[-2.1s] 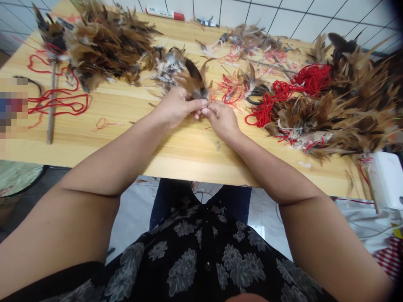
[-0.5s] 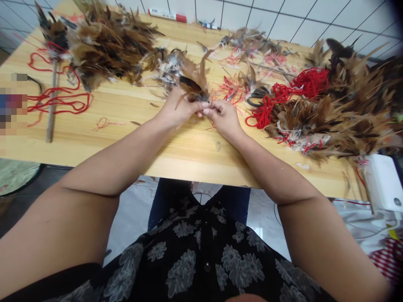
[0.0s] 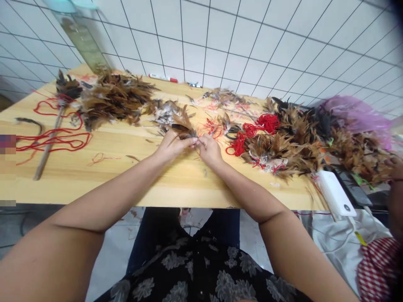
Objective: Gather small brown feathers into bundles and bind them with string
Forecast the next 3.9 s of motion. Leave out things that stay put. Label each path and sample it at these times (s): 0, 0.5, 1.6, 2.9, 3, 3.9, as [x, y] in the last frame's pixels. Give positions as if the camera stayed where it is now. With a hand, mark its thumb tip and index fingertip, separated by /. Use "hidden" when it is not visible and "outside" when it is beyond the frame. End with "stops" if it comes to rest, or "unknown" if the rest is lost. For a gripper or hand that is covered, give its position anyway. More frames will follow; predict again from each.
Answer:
small brown feather bundle: [185, 128] [184, 128] [203, 123] [214, 112] [218, 111] [200, 120]
right hand: [198, 142]/[193, 147] [196, 142]/[196, 144] [213, 136]/[205, 137] [211, 123]/[212, 131] [215, 122]/[215, 131] [200, 127]/[204, 139]

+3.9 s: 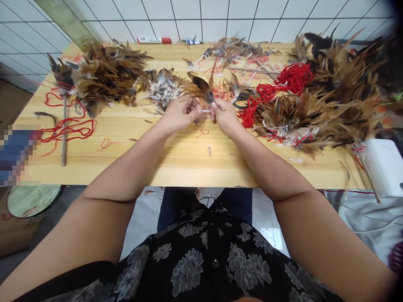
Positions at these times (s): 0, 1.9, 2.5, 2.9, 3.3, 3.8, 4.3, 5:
small brown feather bundle: [202, 88] [206, 83] [188, 120] [205, 74] [212, 107] [187, 96] [212, 87] [210, 88]
left hand: [199, 113]/[199, 112] [200, 103]/[196, 105] [200, 100]/[192, 105] [211, 106]/[201, 110] [208, 113]/[206, 119] [198, 105]/[191, 106] [212, 108]/[202, 113] [212, 112]/[208, 111]
right hand: [203, 99]/[209, 112] [213, 89]/[217, 101] [206, 113]/[204, 118] [210, 98]/[206, 108] [216, 108]/[210, 110] [195, 110]/[199, 121] [204, 99]/[214, 111] [196, 110]/[206, 114]

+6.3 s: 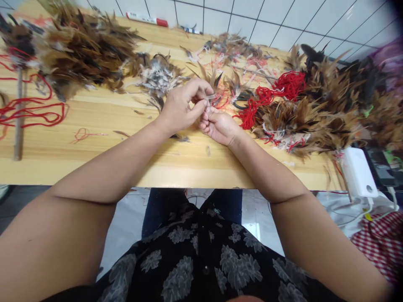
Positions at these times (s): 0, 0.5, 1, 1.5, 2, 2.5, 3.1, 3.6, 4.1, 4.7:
small brown feather bundle: [210, 84] [208, 85] [209, 86] [207, 85] [207, 85] [207, 85] [206, 83] [207, 85] [207, 87] [200, 94]
left hand: [211, 102]/[209, 98] [212, 101]/[206, 102] [213, 104]/[208, 104] [211, 100]/[207, 103] [215, 101]/[205, 105] [213, 104]/[204, 106] [215, 101]/[208, 93] [205, 99]/[205, 103] [212, 100]/[204, 100] [208, 94]/[197, 92]
right hand: [199, 112]/[206, 112] [198, 112]/[207, 109] [198, 111]/[209, 109] [199, 110]/[208, 109] [198, 112]/[209, 111] [197, 112]/[209, 111] [200, 104]/[210, 111] [197, 103]/[209, 114] [198, 105]/[209, 114] [204, 91]/[207, 104]

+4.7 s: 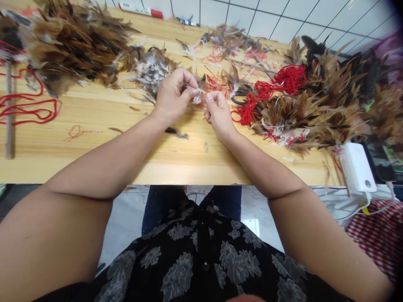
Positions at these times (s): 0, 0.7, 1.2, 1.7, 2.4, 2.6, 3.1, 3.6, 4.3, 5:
small brown feather bundle: [198, 89] [202, 100] [207, 94] [206, 96] [202, 79] [209, 87] [221, 118] [220, 123] [209, 124] [200, 74]
left hand: [205, 89]/[194, 87] [209, 96]/[197, 97] [199, 91]/[191, 91] [198, 92]/[192, 91] [201, 87]/[191, 91] [203, 90]/[193, 94] [211, 97]/[199, 98] [219, 92]/[201, 96] [213, 116]/[211, 106] [210, 95]/[193, 101]
right hand: [201, 85]/[205, 99] [204, 95]/[201, 104] [215, 103]/[214, 106] [214, 106]/[214, 109] [203, 95]/[217, 98] [201, 97]/[211, 99] [194, 82]/[211, 102] [206, 96]/[216, 101] [205, 102]/[216, 101] [200, 87]/[212, 95]

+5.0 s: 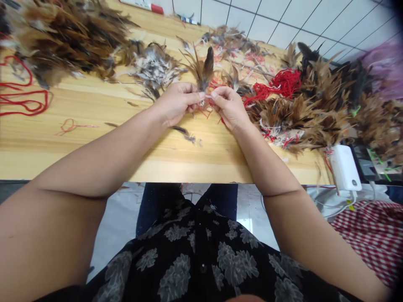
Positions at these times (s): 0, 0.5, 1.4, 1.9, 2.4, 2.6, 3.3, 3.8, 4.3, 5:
small brown feather bundle: [201, 73] [204, 79] [205, 98] [202, 94] [204, 92] [206, 94] [205, 93] [204, 93] [204, 96] [205, 105]
left hand: [211, 94]/[194, 99] [204, 102]/[195, 103] [204, 101]/[193, 101] [206, 109]/[201, 102] [205, 103]/[200, 104] [206, 106]/[201, 101] [211, 112]/[205, 109] [210, 113]/[203, 105] [210, 106]/[207, 104] [205, 106]/[207, 100]
right hand: [201, 86]/[212, 95] [192, 101]/[205, 106] [203, 106]/[208, 114] [202, 97]/[205, 108] [200, 97]/[200, 101] [203, 93]/[204, 97] [198, 95]/[202, 102] [194, 99]/[199, 103] [193, 98]/[202, 102] [193, 98]/[204, 102]

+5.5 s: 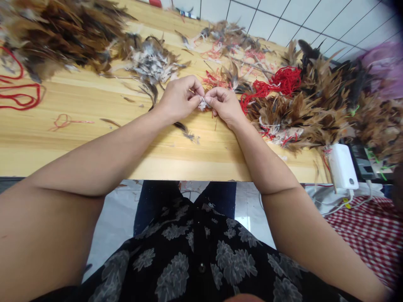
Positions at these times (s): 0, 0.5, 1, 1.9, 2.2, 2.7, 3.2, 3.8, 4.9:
small brown feather bundle: [203, 102] [202, 103] [208, 99] [210, 92] [211, 92] [202, 84] [210, 75] [317, 96] [317, 128]
left hand: [207, 99]/[201, 96] [210, 102]/[202, 99] [200, 103]/[201, 97] [201, 115]/[200, 107] [206, 117]/[201, 108] [213, 106]/[203, 103] [212, 99]/[201, 92] [199, 92]/[197, 89] [192, 93]/[197, 90]
right hand: [193, 92]/[204, 100] [192, 95]/[202, 99] [200, 94]/[207, 100] [203, 88]/[211, 95] [203, 85]/[214, 93] [195, 86]/[205, 86] [186, 90]/[204, 94] [283, 109]/[293, 120] [302, 148]/[316, 139]

